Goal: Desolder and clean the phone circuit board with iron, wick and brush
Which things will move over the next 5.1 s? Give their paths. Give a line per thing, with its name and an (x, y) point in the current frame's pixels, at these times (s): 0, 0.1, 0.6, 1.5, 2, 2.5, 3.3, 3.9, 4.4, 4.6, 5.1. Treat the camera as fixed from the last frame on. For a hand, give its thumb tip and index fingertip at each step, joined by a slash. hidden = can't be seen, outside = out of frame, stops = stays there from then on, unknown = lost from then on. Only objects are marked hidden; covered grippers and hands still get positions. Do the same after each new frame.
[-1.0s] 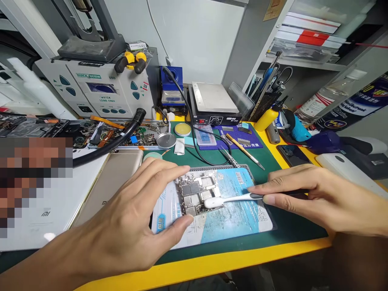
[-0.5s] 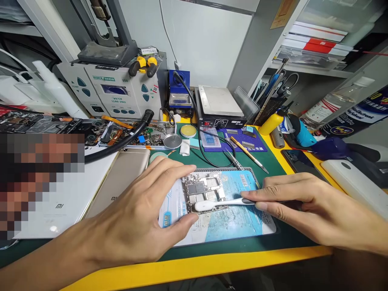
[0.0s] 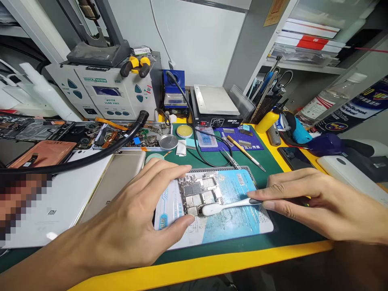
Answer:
white toothbrush: (247, 201) (250, 201) (260, 197) (253, 195) (237, 199) (239, 202) (242, 207) (262, 197) (255, 192) (248, 197) (236, 198)

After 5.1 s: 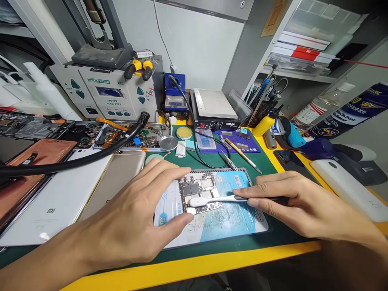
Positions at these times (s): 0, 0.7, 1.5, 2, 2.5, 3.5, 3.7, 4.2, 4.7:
white toothbrush: (233, 198) (239, 214) (244, 200) (242, 198) (235, 202) (250, 190) (245, 180) (242, 178) (242, 176)
right hand: (251, 200)/(233, 197) (258, 210)/(238, 212) (262, 198)/(243, 198) (259, 197)/(243, 195) (253, 202)/(234, 202) (266, 196)/(253, 188) (256, 184)/(243, 180) (254, 180)/(243, 175) (251, 178)/(241, 176)

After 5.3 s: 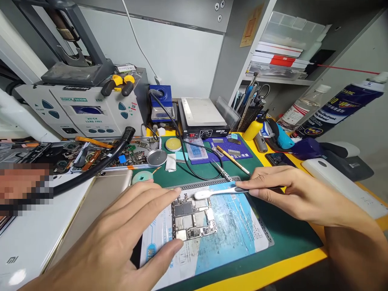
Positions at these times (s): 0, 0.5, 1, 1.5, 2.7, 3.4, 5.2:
white toothbrush: (233, 190) (228, 190) (233, 189) (245, 185) (246, 197) (244, 198) (248, 213)
right hand: (249, 194)/(233, 188) (246, 193)/(232, 189) (244, 192)/(233, 189) (257, 189)/(247, 185) (264, 195)/(249, 194) (259, 197)/(245, 197) (275, 216)/(253, 210)

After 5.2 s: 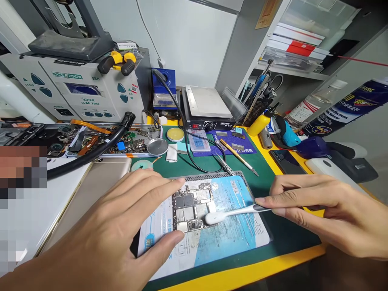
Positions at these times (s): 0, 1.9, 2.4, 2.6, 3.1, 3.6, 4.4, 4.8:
white toothbrush: (251, 209) (250, 212) (257, 208) (253, 201) (244, 185) (232, 185) (228, 190) (230, 200)

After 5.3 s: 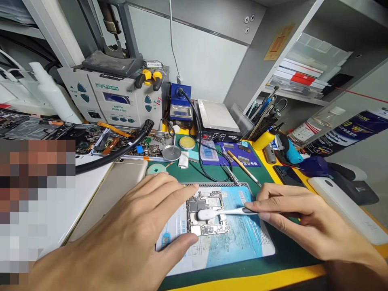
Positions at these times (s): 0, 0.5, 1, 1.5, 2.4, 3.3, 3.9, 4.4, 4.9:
white toothbrush: (241, 211) (240, 199) (233, 194) (227, 193) (233, 217) (234, 221) (234, 225) (244, 224) (265, 222)
left hand: (188, 223)/(201, 191) (189, 224)/(200, 191) (188, 225)/(198, 187) (187, 223)/(195, 181) (188, 222)/(195, 175) (188, 223)/(197, 180) (187, 228)/(200, 185) (185, 224)/(205, 191) (183, 225)/(205, 185)
right hand: (260, 209)/(243, 207) (260, 204)/(243, 201) (252, 198)/(233, 191) (251, 199)/(232, 196) (254, 211)/(233, 210) (264, 220)/(235, 217) (262, 228)/(236, 222) (267, 225)/(245, 223) (293, 226)/(273, 219)

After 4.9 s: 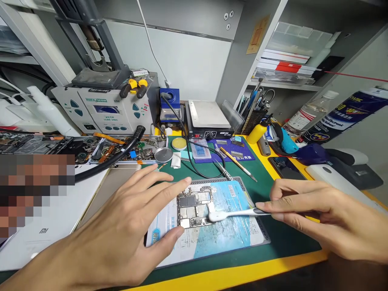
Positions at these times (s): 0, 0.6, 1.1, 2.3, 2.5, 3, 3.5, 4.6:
white toothbrush: (252, 213) (259, 160) (253, 155) (239, 162) (238, 163) (245, 153) (230, 151) (209, 142)
phone circuit board: (196, 208) (188, 193) (170, 176) (196, 210) (196, 213) stops
left hand: (172, 220)/(189, 181) (172, 211)/(167, 162) (142, 184)/(139, 220) (178, 225)/(189, 194) (176, 230)/(189, 198) (144, 170)/(123, 185) (108, 139)/(108, 134) (146, 156)/(140, 149)
right hand: (277, 214)/(259, 209) (271, 166)/(252, 158) (264, 169)/(242, 154) (249, 171)/(233, 161) (249, 171)/(233, 163) (245, 154)/(243, 164) (232, 159)/(232, 153) (206, 142)/(209, 141)

